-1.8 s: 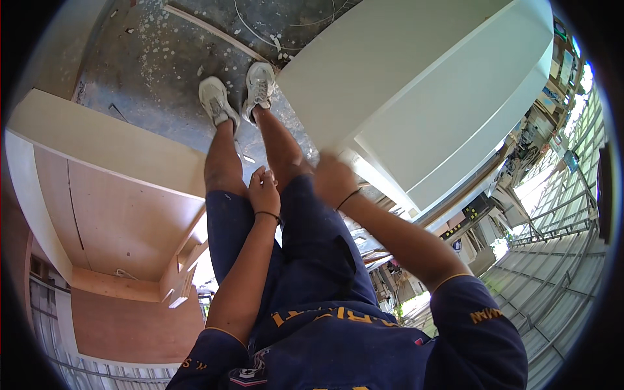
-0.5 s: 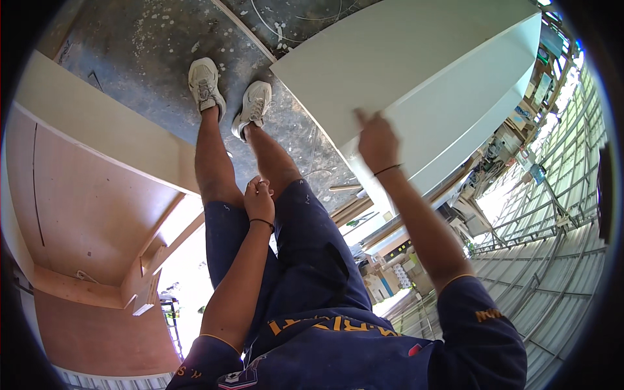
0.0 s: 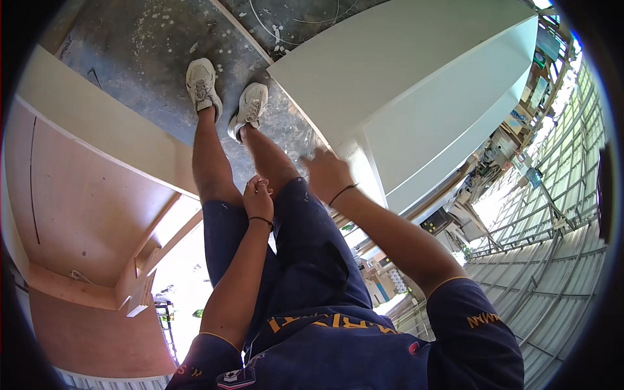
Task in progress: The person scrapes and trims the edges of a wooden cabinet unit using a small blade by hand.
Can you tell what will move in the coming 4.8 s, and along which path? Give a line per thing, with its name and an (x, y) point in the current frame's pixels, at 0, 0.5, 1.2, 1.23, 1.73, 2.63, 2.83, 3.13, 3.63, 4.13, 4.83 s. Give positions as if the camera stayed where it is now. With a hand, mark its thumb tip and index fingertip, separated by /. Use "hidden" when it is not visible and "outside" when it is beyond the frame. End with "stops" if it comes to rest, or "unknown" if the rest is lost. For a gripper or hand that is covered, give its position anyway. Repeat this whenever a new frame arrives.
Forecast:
small flat metal blade: hidden hidden (287, 168) (285, 167) (289, 166) (296, 164) (330, 122) (356, 114) (397, 102) (373, 108) (338, 119)
left hand: (260, 184)/(260, 177) (263, 182)/(262, 177) (262, 181)/(261, 175) (261, 180)/(260, 174) (264, 181)/(261, 175) (271, 178)/(268, 170) (269, 178)/(266, 170) (276, 170)/(271, 159) (326, 145)/(325, 143) (284, 155)/(280, 157) (254, 186)/(256, 189)
right hand: (323, 156)/(315, 144) (321, 160)/(311, 147) (333, 150)/(322, 136) (332, 154)/(321, 140) (339, 146)/(331, 129) (319, 160)/(313, 152) (332, 137)/(332, 132) (336, 150)/(329, 143) (398, 114)/(400, 98) (349, 126)/(344, 113) (342, 138)/(333, 125)

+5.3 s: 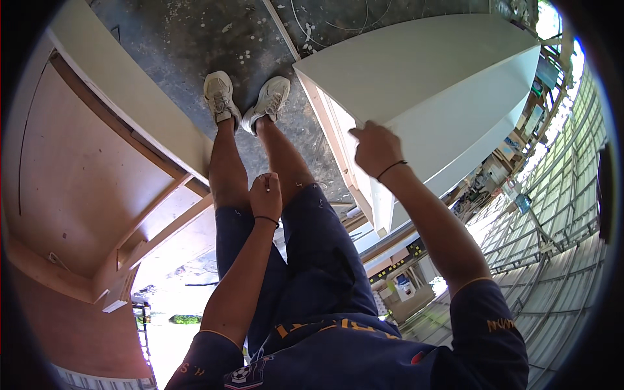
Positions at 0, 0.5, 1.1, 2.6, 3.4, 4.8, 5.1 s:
small flat metal blade: (349, 133) (367, 119) (382, 164) (382, 128) (384, 135) (376, 135) (377, 135)
left hand: (275, 174)/(276, 177) (281, 172)/(281, 174) (366, 139)/(364, 128) (345, 117)/(346, 120) (377, 123)/(373, 117) (377, 125)/(362, 109) (377, 126)/(362, 108)
right hand: (367, 139)/(361, 132) (377, 133)/(369, 126) (378, 178)/(381, 176) (391, 136)/(396, 135) (389, 143)/(389, 137) (383, 143)/(383, 140) (383, 143)/(383, 140)

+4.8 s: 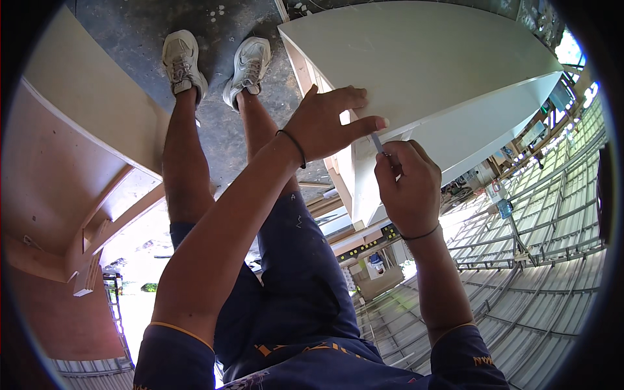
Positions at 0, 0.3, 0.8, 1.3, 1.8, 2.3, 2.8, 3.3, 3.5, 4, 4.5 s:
small flat metal blade: (377, 144) (378, 144) (377, 145) (372, 136) (380, 145) (379, 147) (378, 143) (372, 136) (375, 142) (365, 165) (354, 197)
left hand: (381, 129)/(362, 98) (382, 131)/(362, 97) (380, 131)/(363, 98) (374, 121)/(362, 99) (384, 136)/(360, 95) (382, 137)/(361, 98) (382, 132)/(366, 98) (378, 125)/(363, 96) (378, 129)/(366, 96) (370, 128)/(365, 105) (382, 130)/(395, 113)
right hand: (385, 158)/(387, 153) (386, 158)/(387, 153) (380, 154)/(384, 154) (377, 145)/(380, 143) (388, 156)/(391, 158) (387, 156)/(391, 161) (384, 153)/(387, 155) (380, 145)/(382, 146) (382, 152)/(384, 153) (374, 176)/(376, 175) (351, 212)/(356, 203)

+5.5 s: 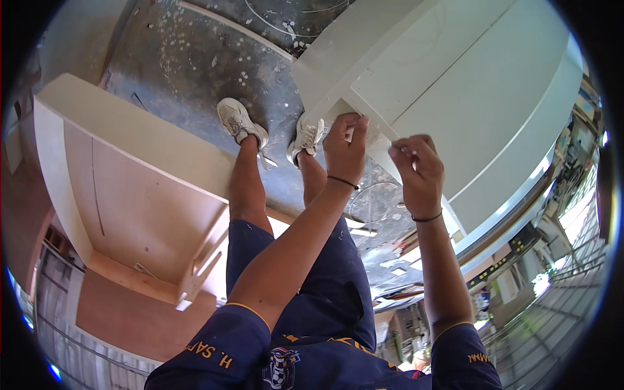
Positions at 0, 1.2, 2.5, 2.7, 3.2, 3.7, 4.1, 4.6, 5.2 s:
small flat metal blade: (389, 140) (351, 99) (373, 215) (349, 223) (379, 210) (386, 174) (393, 129) hidden hidden
left hand: (363, 122)/(358, 117) (340, 114)/(339, 112) (364, 128)/(379, 115) (378, 136)/(387, 128) (398, 146)/(406, 136) (411, 4)/outside (422, 16)/outside (426, 18)/outside (428, 23)/outside
right hand: (393, 153)/(395, 146) (360, 103)/(363, 103) (375, 224)/(378, 215) (349, 232)/(351, 225) (373, 210)/(374, 208) (439, 207)/(445, 206) (379, 138)/(395, 132) (436, 197)/(444, 196) (432, 193)/(439, 192)

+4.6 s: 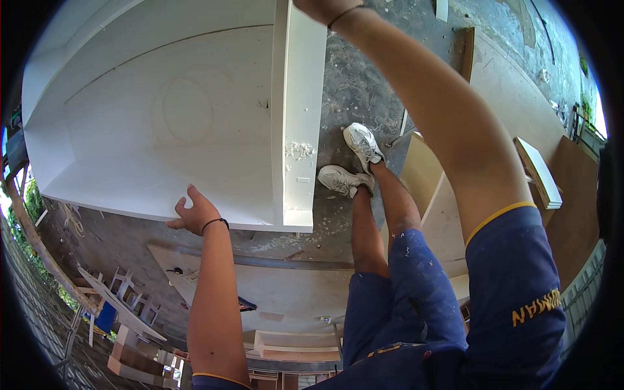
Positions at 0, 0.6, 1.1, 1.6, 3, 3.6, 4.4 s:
small flat metal blade: hidden hidden hidden (259, 196) (261, 203) (285, 105) (274, 163)
right hand: outside outside (295, 73)/(286, 62) (279, 167)/(268, 162) (286, 195)/(272, 190) (298, 120)/(281, 105) (289, 183)/(272, 177)

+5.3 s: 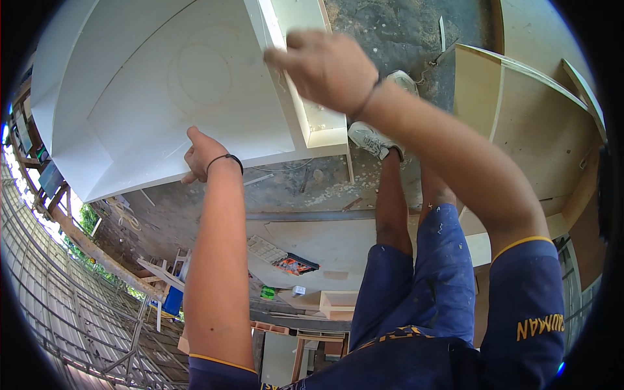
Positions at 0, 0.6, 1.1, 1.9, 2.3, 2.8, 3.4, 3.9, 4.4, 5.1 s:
small flat metal blade: (267, 55) (276, 127) (271, 63) (277, 64) (282, 75) (293, 145) (291, 130) (281, 80) (281, 102) (290, 145)
right hand: (297, 69)/(278, 62) (302, 121)/(277, 117) (297, 79)/(277, 70) (305, 80)/(285, 73) (306, 88)/(290, 81) (313, 124)/(296, 122) (310, 125)/(294, 123) (303, 98)/(289, 93) (301, 107)/(288, 102) (312, 140)/(295, 132)

